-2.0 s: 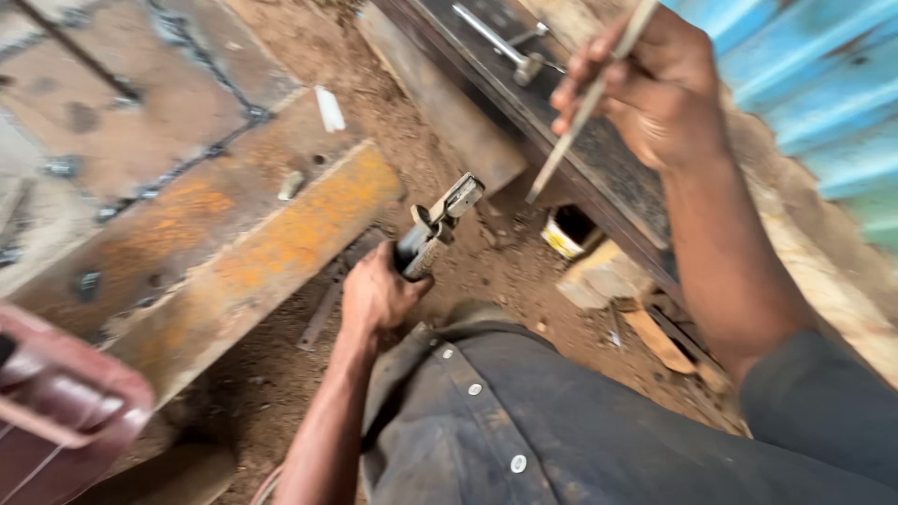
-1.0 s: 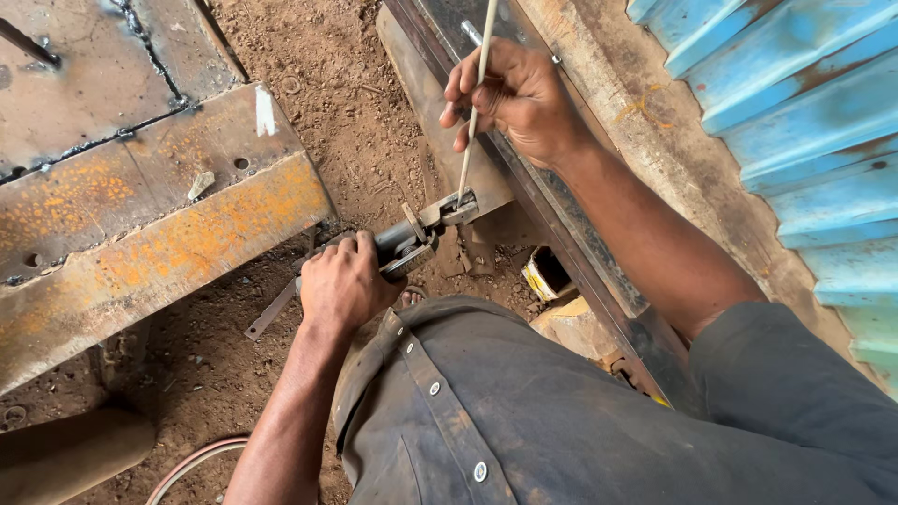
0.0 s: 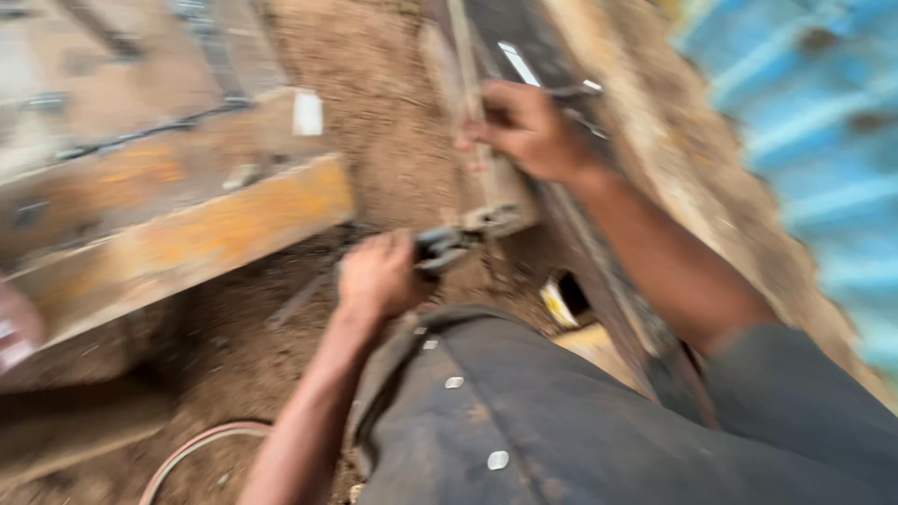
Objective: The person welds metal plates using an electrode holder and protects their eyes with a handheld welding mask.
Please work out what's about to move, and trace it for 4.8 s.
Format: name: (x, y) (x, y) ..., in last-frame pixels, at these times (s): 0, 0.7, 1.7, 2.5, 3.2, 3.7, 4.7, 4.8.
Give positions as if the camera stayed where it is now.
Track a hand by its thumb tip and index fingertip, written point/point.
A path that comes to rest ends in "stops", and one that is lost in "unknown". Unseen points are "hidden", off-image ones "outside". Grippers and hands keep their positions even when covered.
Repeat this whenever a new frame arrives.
electrode holder: (449, 243) (384, 138) (275, 137) outside (93, 148) (99, 153) (180, 183) (225, 194)
welding electrode rod: (469, 77) (148, 104) (111, 50) outside (15, 69) (32, 73) (127, 87) (170, 99)
maroon handheld welding mask: (14, 325) (14, 325) outside outside outside outside outside outside
left hand: (426, 275)/(403, 249) (427, 210)/(402, 167) (26, 272)/outside outside outside outside outside/(24, 141) outside/(25, 144)
right hand: (474, 129)/(465, 123) (401, 275)/(402, 171) (254, 236)/(286, 124) outside (62, 214)/(123, 144) (72, 217)/(125, 148) (139, 203)/(210, 184) (191, 208)/(249, 191)

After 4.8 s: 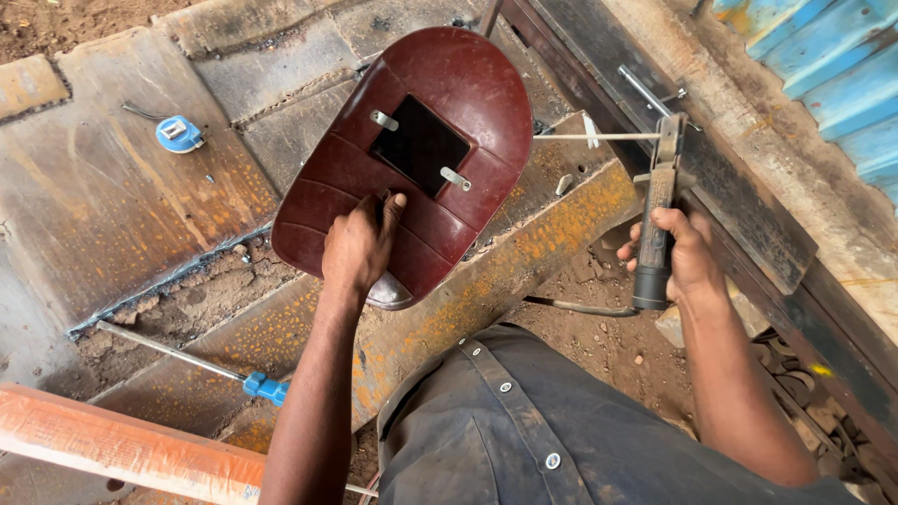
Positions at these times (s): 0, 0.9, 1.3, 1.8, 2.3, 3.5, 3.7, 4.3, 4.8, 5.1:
electrode holder: (659, 203) (660, 202) (650, 198) (645, 194) (643, 190) (636, 186) (637, 186) stops
welding electrode rod: (556, 136) (526, 130) (515, 137) (533, 135) (534, 133) (529, 129) stops
maroon handheld welding mask: (407, 167) (278, 139) (268, 142) (395, 160) stops
left hand: (401, 198)/(384, 204) (294, 173)/(314, 200) (277, 174)/(297, 209) (384, 194)/(373, 201) (389, 199)/(375, 210) (386, 196)/(374, 197) stops
right hand: (655, 217)/(646, 201) (625, 261)/(651, 193) (620, 258)/(645, 188) (615, 256)/(638, 185) (614, 251)/(638, 184) (610, 249)/(634, 172) (610, 245)/(633, 174) (608, 246)/(630, 175) stops

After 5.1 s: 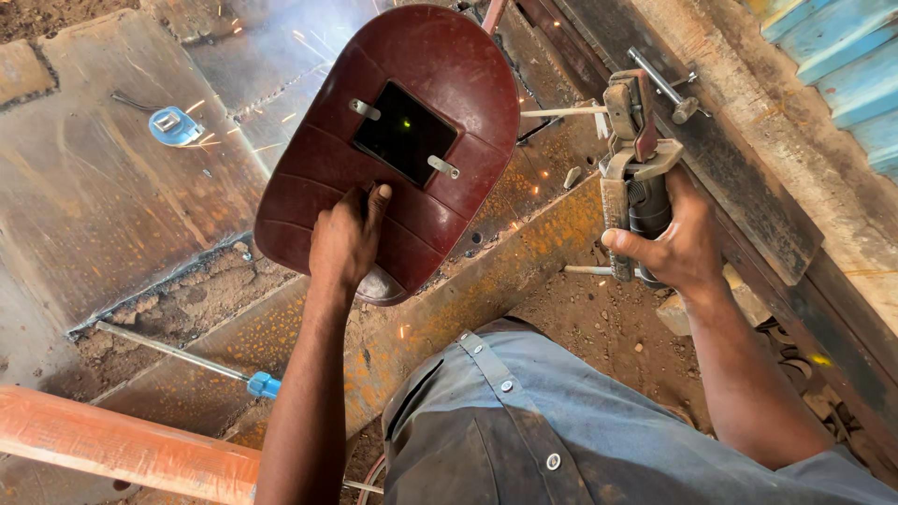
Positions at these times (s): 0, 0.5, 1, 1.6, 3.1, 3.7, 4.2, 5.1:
electrode holder: (637, 173) (631, 169) (629, 168) (627, 167) (624, 167) (618, 164) (616, 161) (611, 158)
right hand: (607, 235)/(633, 163) (604, 233)/(629, 159) (600, 229)/(623, 157) (600, 228)/(624, 158) (599, 229)/(617, 161) (590, 223)/(613, 157) stops

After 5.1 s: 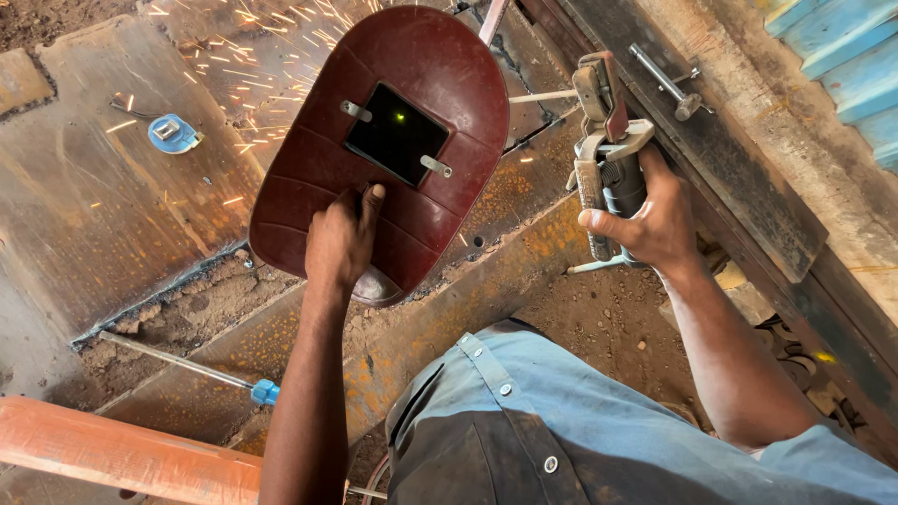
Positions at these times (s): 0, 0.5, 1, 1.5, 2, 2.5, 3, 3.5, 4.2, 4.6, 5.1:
electrode holder: (610, 153) (609, 152) (606, 149) (606, 149) (604, 146) (601, 146) (598, 148) (662, 164) (621, 114) (604, 110) (597, 112)
welding electrode rod: (519, 98) (520, 99) (520, 94) (520, 96) (518, 93) (518, 93) (516, 94) (533, 73) (490, 71) (478, 79) (483, 79)
maroon handheld welding mask: (383, 153) (385, 153) (385, 153) (384, 151) (384, 151) (385, 147) (381, 146) (242, 132) (253, 135) (253, 132) (339, 136)
left hand: (379, 186)/(367, 193) (380, 187)/(368, 191) (381, 186)/(368, 189) (380, 186)/(366, 187) (380, 186)/(367, 187) (379, 179)/(366, 183) (376, 180)/(363, 191) (259, 166)/(287, 192) (267, 165)/(292, 198) (268, 164)/(290, 198) (332, 166)/(331, 191)
right hand: (586, 215)/(610, 146) (585, 213)/(608, 144) (581, 210)/(607, 140) (583, 209)/(604, 143) (578, 206)/(602, 139) (578, 207)/(599, 143) (569, 206)/(594, 148) (625, 216)/(650, 149) (594, 178)/(618, 125) (577, 174)/(607, 126) (575, 172)/(599, 128)

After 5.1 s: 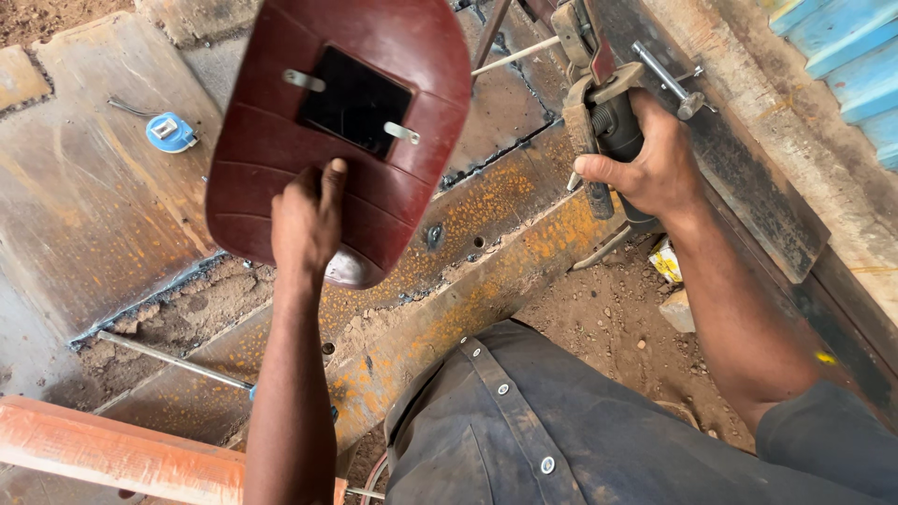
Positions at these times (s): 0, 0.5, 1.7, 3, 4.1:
electrode holder: (603, 101) (599, 99) (594, 100) (586, 97) (656, 101)
welding electrode rod: (487, 67) (511, 56) (505, 56) (500, 53) (456, 7)
maroon handheld welding mask: (341, 126) (378, 140) (373, 140) (370, 140) (247, 137)
left hand: (333, 157)/(333, 182) (371, 173)/(361, 181) (370, 171)/(358, 180) (367, 171)/(354, 190) (266, 171)/(292, 195)
right hand: (580, 163)/(606, 118) (576, 162)/(594, 108) (570, 163)/(593, 112) (566, 158)/(584, 101) (628, 144)/(636, 84)

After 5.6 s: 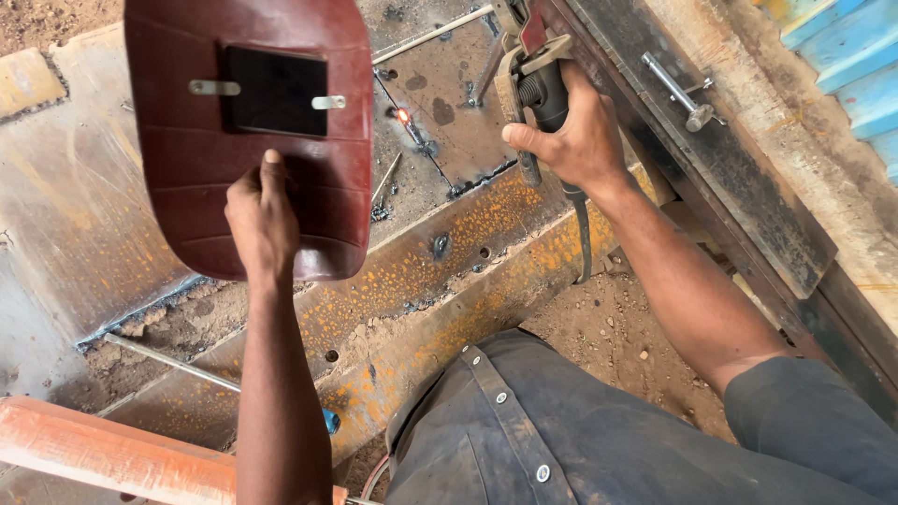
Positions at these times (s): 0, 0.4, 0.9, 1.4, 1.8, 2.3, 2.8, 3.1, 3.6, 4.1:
welding electrode rod: (432, 34) (479, 16) (484, 10) (484, 11) (482, 13) (481, 15) stops
maroon handheld welding mask: (255, 116) (347, 120) (360, 125) stops
left hand: (266, 147)/(288, 191) (340, 151)/(335, 175) (356, 157)/(346, 176) stops

